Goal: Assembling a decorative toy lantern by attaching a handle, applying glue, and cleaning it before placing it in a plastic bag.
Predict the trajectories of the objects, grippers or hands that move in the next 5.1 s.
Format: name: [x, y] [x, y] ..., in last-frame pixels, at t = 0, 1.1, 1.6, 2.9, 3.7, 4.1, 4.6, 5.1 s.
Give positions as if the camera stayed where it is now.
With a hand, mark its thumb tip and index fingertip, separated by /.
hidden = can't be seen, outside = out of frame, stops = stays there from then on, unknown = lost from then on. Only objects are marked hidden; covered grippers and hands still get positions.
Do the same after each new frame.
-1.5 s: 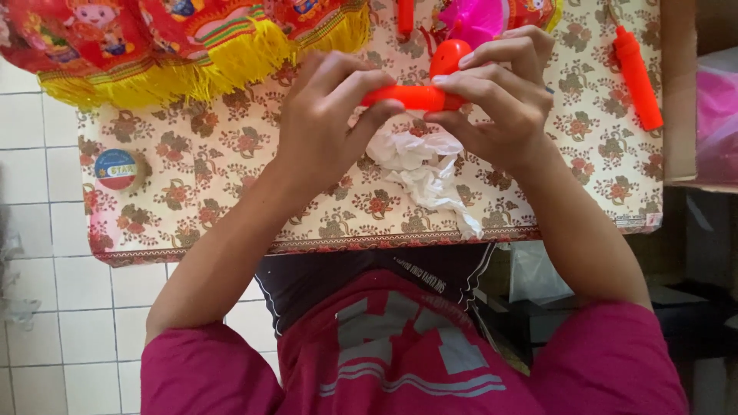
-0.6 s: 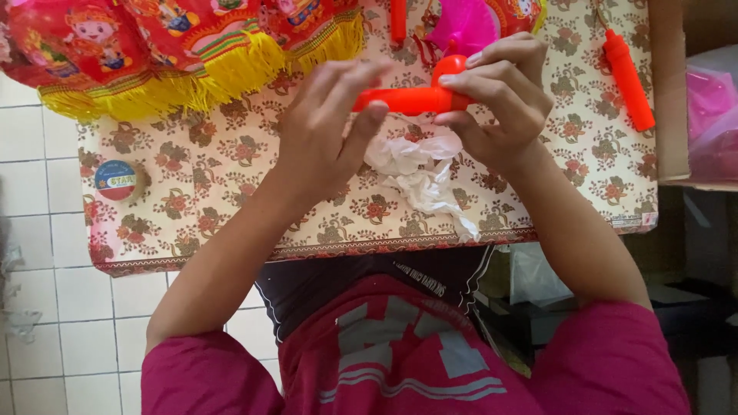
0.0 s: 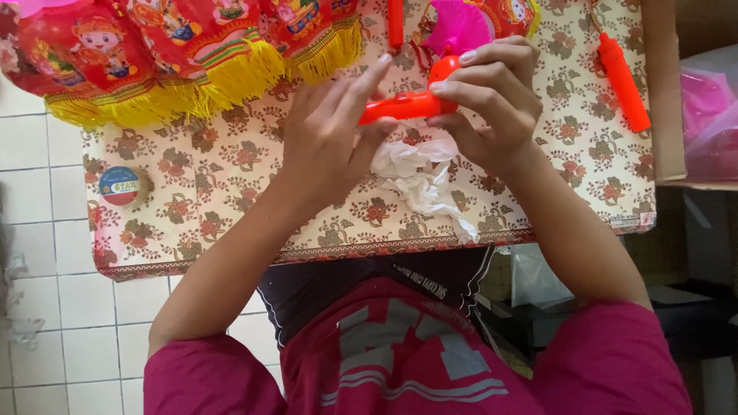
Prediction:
small red toy lantern with pink top and orange handle: [479, 32] [477, 29] [391, 93] [386, 87] [400, 81] [395, 88] [410, 91] [395, 100]
crumpled white tissue: [420, 176] [420, 176] [420, 176] hidden [415, 92] [413, 104] [429, 147] [427, 125]
left hand: [399, 126]/[384, 75] [404, 131]/[374, 96] [376, 121]/[351, 58] [357, 102]/[345, 55] [398, 118]/[363, 74] [406, 130]/[366, 64] [379, 116]/[374, 63] [377, 125]/[373, 74]
right hand: [430, 121]/[436, 86] [449, 74]/outside [483, 90]/[445, 86] [434, 118]/[454, 112] [423, 113]/[422, 98] [443, 112]/[441, 118] [441, 155]/[433, 149] [452, 115]/[455, 117]

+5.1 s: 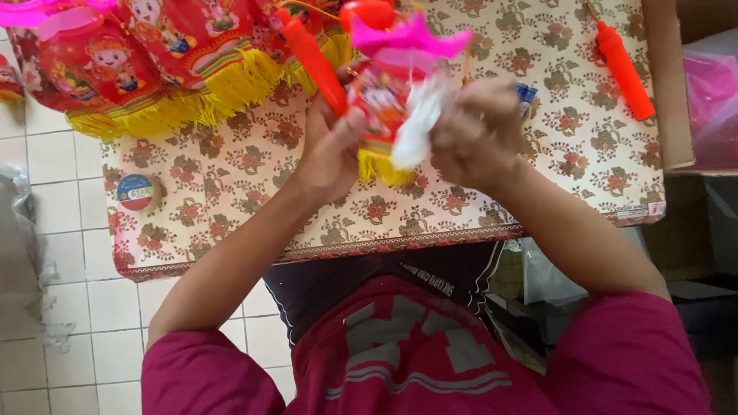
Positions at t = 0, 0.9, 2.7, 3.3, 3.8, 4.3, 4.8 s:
small red toy lantern with pink top and orange handle: [390, 98] [365, 106] [392, 102] [387, 116] [389, 115] [384, 118] [363, 105]
crumpled white tissue: [420, 121] [516, 100] [453, 106] [439, 147] [389, 171] [441, 124] [405, 155]
left hand: [372, 123]/[368, 75] [309, 92]/[369, 73] [350, 113]/[363, 61] [330, 93]/[364, 60] [336, 87]/[363, 74] [339, 110]/[360, 64] [306, 80]/[398, 82]
right hand: [446, 110]/[448, 112] [550, 118]/[550, 105] [451, 122]/[505, 113] [449, 154]/[470, 145] [400, 186]/[411, 187] [441, 110]/[447, 94] [412, 157]/[417, 147]

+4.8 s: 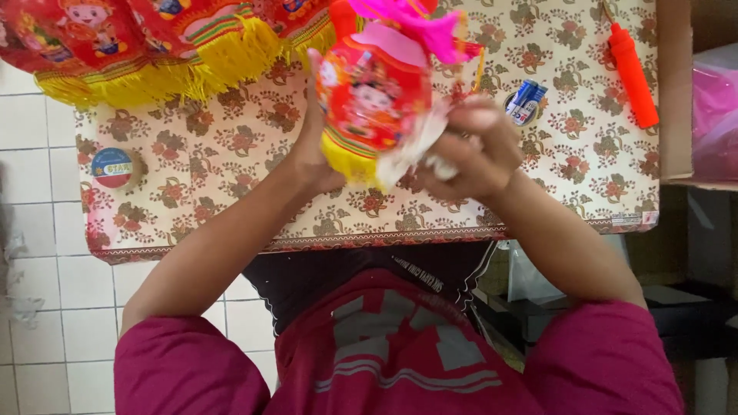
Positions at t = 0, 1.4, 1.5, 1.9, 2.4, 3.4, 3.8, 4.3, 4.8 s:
small red toy lantern with pink top and orange handle: [374, 92] [386, 79] [388, 78] [412, 94] [388, 99] [381, 86] [414, 105] [389, 92] [386, 93]
crumpled white tissue: [415, 150] [388, 164] [392, 161] [472, 93] [382, 175] [413, 152] [483, 107] [428, 139] [451, 112]
left hand: [314, 59]/[411, 70] [331, 69]/[375, 46] [332, 72]/[393, 63] [378, 94]/[377, 34] [347, 79]/[402, 58] [320, 67]/[381, 66] [350, 105]/[364, 24] [365, 105]/[349, 23] [347, 103]/[357, 21]
right hand: [420, 151]/[426, 141] [449, 124]/[414, 131] [411, 156]/[412, 158] [480, 79]/[476, 65] [394, 168]/[398, 168] [410, 152]/[419, 144] [473, 89]/[483, 93] [422, 149]/[452, 117] [455, 107]/[457, 102]

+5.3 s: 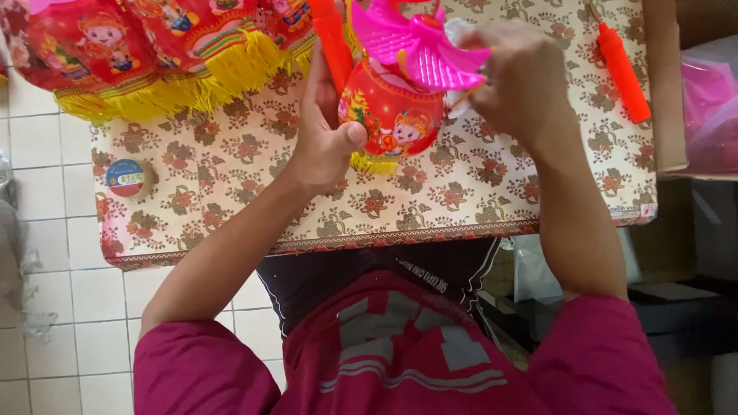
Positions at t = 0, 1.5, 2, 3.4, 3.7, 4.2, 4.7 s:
small red toy lantern with pink top and orange handle: [394, 101] [635, 181] [713, 242] [702, 123] [723, 125] outside [704, 120]
crumpled white tissue: [458, 98] [451, 131] stops
clear plastic bag: [533, 270] [533, 270] [627, 263] outside outside [734, 288] outside
left hand: [363, 130]/[343, 26] [617, 169]/[621, 126] [708, 223]/[715, 171] [697, 64]/outside outside outside [721, 65]/outside
right hand: [470, 54]/[465, 52] [664, 208]/[654, 222] [535, 231]/[547, 232] outside outside [706, 225]/[717, 261] outside

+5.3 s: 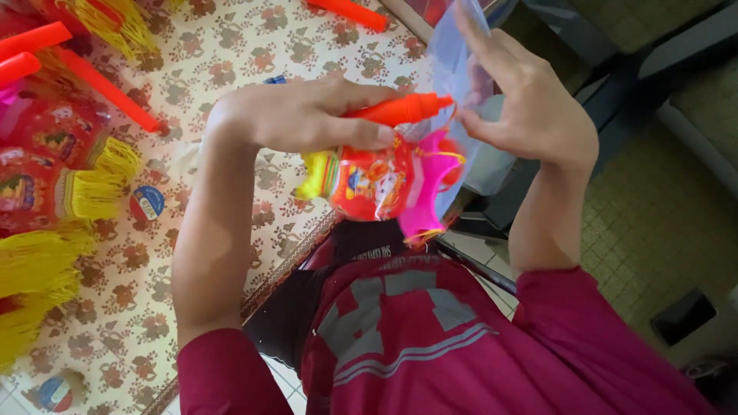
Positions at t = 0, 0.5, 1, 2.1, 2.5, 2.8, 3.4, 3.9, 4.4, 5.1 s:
small red toy lantern with pink top and orange handle: [378, 175] [376, 181] [361, 142] [358, 129] [380, 155] [410, 152] [381, 131] [443, 128] [440, 128] [432, 115]
clear plastic bag: [459, 81] [443, 91] [423, 113] [383, 130] [388, 143] [420, 131] [373, 134] [454, 88] [437, 80] [432, 68]
left hand: [396, 138]/[443, 93] [397, 140]/[401, 90] [374, 96]/[355, 60] [355, 70]/[321, 106] [378, 105]/[377, 84] [393, 145]/[388, 87] [310, 49]/[320, 48] [351, 80]/[360, 49] [309, 15]/[317, 29] outside
right hand: [456, 104]/[456, 17] [446, 130]/[431, 32] [465, 113]/[447, 98] [409, 200]/[405, 206] [403, 128]/[400, 131] [485, 78]/[480, 63] [437, 52]/[416, 40] outside/[518, 11] outside outside

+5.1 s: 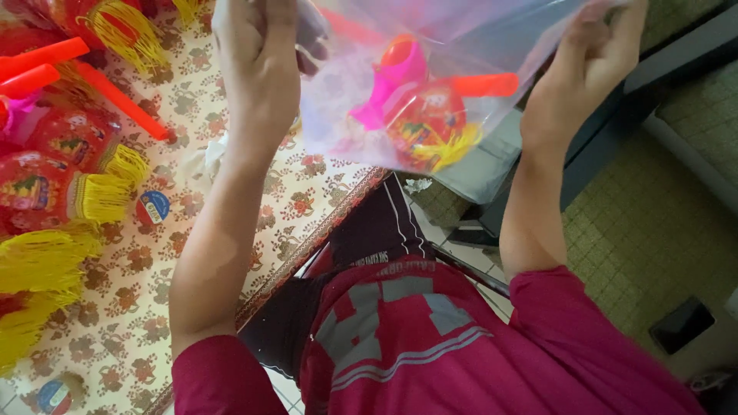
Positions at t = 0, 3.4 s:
small red toy lantern with pink top and orange handle: [422, 118] outside
clear plastic bag: [421, 75] outside
left hand: outside/[311, 7] [437, 3]/outside
right hand: [600, 9]/outside outside

